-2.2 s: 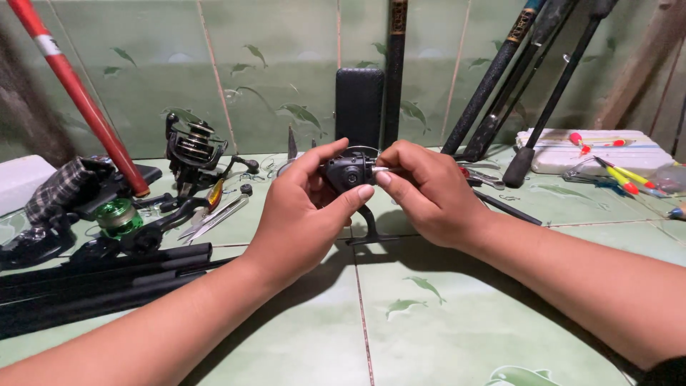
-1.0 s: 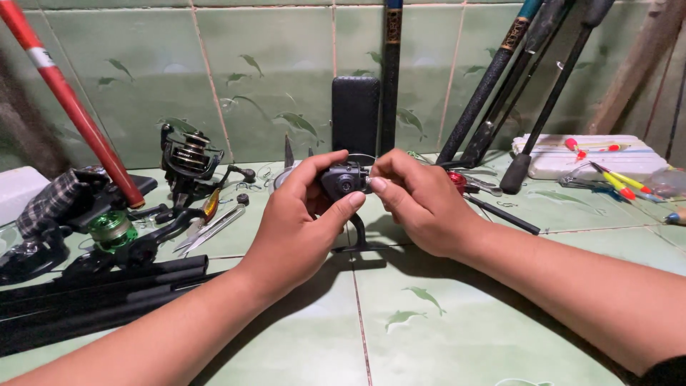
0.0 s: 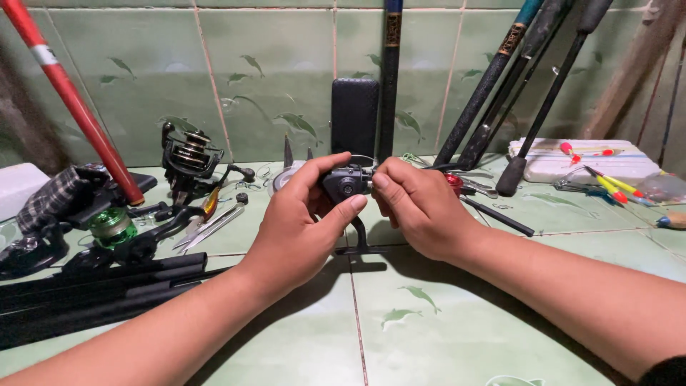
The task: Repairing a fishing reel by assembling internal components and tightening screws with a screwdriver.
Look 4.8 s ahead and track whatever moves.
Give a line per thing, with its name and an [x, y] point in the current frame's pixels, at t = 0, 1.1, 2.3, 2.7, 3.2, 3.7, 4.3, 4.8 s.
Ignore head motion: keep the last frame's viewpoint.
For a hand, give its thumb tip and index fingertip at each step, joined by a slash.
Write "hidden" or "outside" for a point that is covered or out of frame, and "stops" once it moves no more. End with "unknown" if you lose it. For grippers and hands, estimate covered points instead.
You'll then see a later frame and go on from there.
right hand: [380, 180]/[382, 199] [379, 186]/[381, 193] [380, 182]/[382, 195] [380, 182]/[382, 199] [380, 185]/[378, 200] [377, 194]/[375, 183] [379, 180]/[379, 198] [375, 193]/[373, 182]

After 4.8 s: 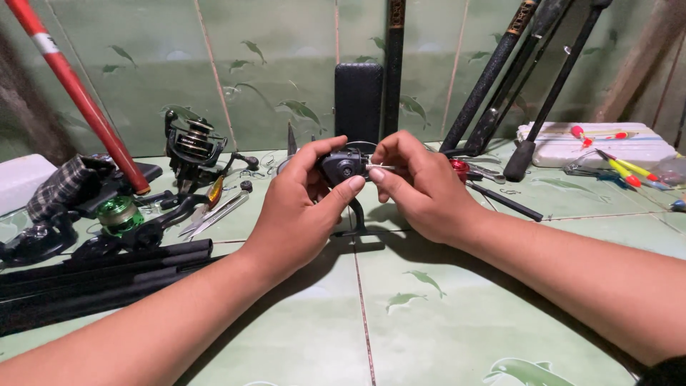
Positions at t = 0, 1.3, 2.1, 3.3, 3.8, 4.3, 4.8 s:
right hand: [378, 177]/[376, 165] [375, 178]/[378, 175] [374, 180]/[375, 165] [379, 161]/[377, 174] [376, 172]/[376, 176] [374, 177]/[375, 171] [377, 168]/[377, 163]

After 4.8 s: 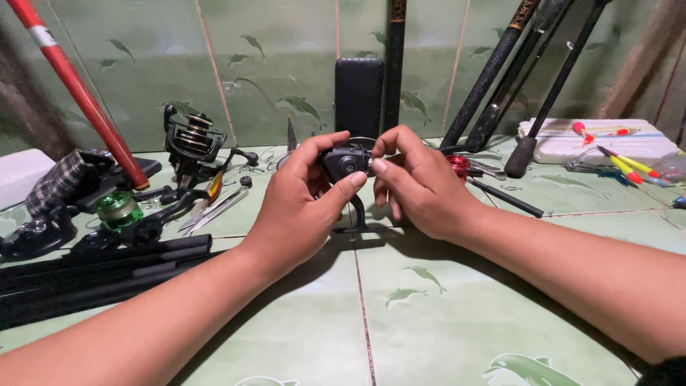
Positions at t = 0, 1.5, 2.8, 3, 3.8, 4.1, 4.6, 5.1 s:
right hand: [379, 165]/[379, 160] [380, 168]/[377, 156] [380, 168]/[378, 170] [381, 167]/[380, 152] [383, 172]/[379, 157] [376, 184]/[382, 163] [379, 163]/[377, 171] [376, 165]/[375, 182]

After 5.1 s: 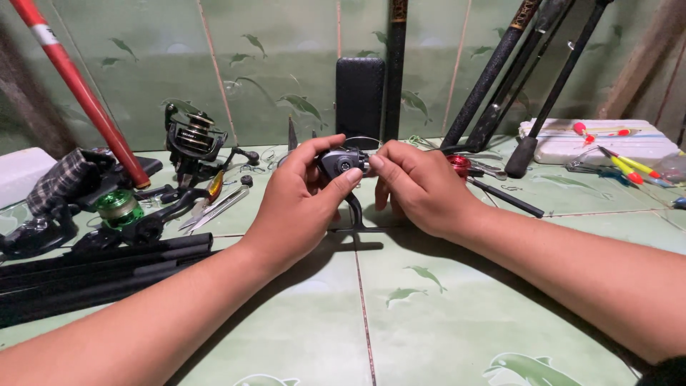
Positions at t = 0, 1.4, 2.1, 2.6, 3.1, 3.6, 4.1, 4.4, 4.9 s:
dark grey fishing reel body with shaft: [342, 164] [341, 163] [339, 162] [340, 162] [340, 163] [341, 162] [339, 162] [320, 151] [308, 155]
left hand: [352, 181]/[347, 144] [351, 179]/[346, 142] [349, 177]/[344, 143] [350, 177]/[345, 142] [351, 179]/[346, 142] [352, 179]/[347, 142] [349, 177]/[344, 141] [319, 149]/[317, 141] [320, 143]/[304, 148]
right hand: [377, 165]/[376, 181] [377, 165]/[380, 180] [376, 175]/[377, 162] [373, 167]/[376, 169] [374, 169]/[373, 167] [375, 165]/[378, 179] [387, 145]/[375, 164] [454, 103]/[433, 123] [430, 140]/[426, 138]

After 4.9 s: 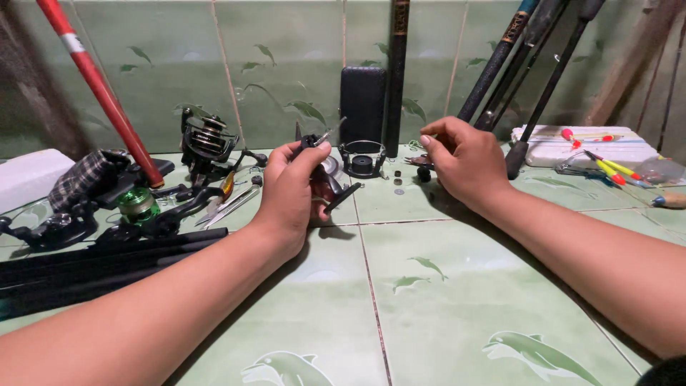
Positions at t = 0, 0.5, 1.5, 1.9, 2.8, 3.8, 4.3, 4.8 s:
dark grey fishing reel body with shaft: [314, 152] [311, 153] [320, 155] [321, 160] [340, 166] [346, 161] [318, 140] [352, 157]
small metal bearing ring: [398, 181] [398, 181] [388, 149] [382, 143] [362, 158] [363, 161] hidden hidden
left hand: [327, 140]/[310, 147] [323, 152]/[310, 150] [321, 164]/[318, 152] [335, 166]/[319, 153] [355, 172]/[342, 159] [359, 166]/[352, 154] [314, 132]/[319, 135] [373, 158]/[357, 149]
right hand: [429, 141]/[425, 138] [410, 159]/[403, 148] [395, 158]/[413, 95] [390, 154]/[415, 90] [371, 166]/[379, 118] [369, 172]/[364, 154] [428, 118]/[420, 124] [469, 103]/[460, 100]

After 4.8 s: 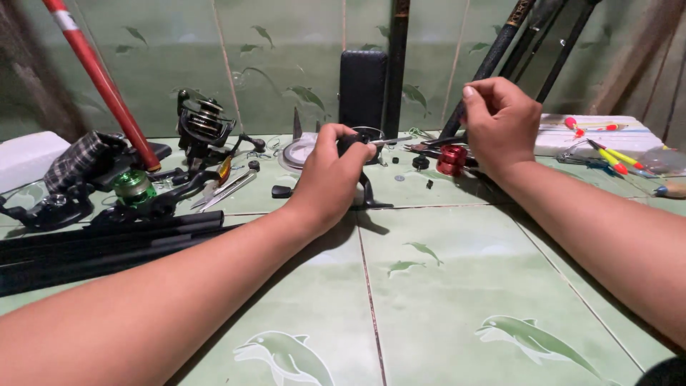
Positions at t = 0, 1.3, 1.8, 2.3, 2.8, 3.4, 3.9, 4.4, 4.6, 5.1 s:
dark grey fishing reel body with shaft: [354, 145] [342, 150] [342, 149] [340, 148] [332, 144] [326, 143] [330, 145] [334, 149] [325, 143] [326, 143]
thin black screwdriver: hidden [491, 165] [466, 173] [457, 172] [455, 160] [389, 146] [385, 160] stops
left hand: [374, 145]/[359, 137] [355, 149]/[345, 148] [355, 149]/[346, 148] [354, 150]/[345, 147] [341, 140]/[336, 140] [350, 156]/[335, 142] [364, 161]/[342, 148] [369, 163]/[345, 151] [360, 155]/[338, 147] [361, 151]/[336, 145]
right hand: [469, 92]/[460, 89] [471, 162]/[484, 166] [446, 177]/[455, 182] [442, 176]/[450, 178] [434, 157]/[440, 169] [409, 148]/[401, 149] [403, 158]/[398, 161] [400, 158]/[399, 164] [402, 158]/[399, 164] [397, 158]/[393, 160]

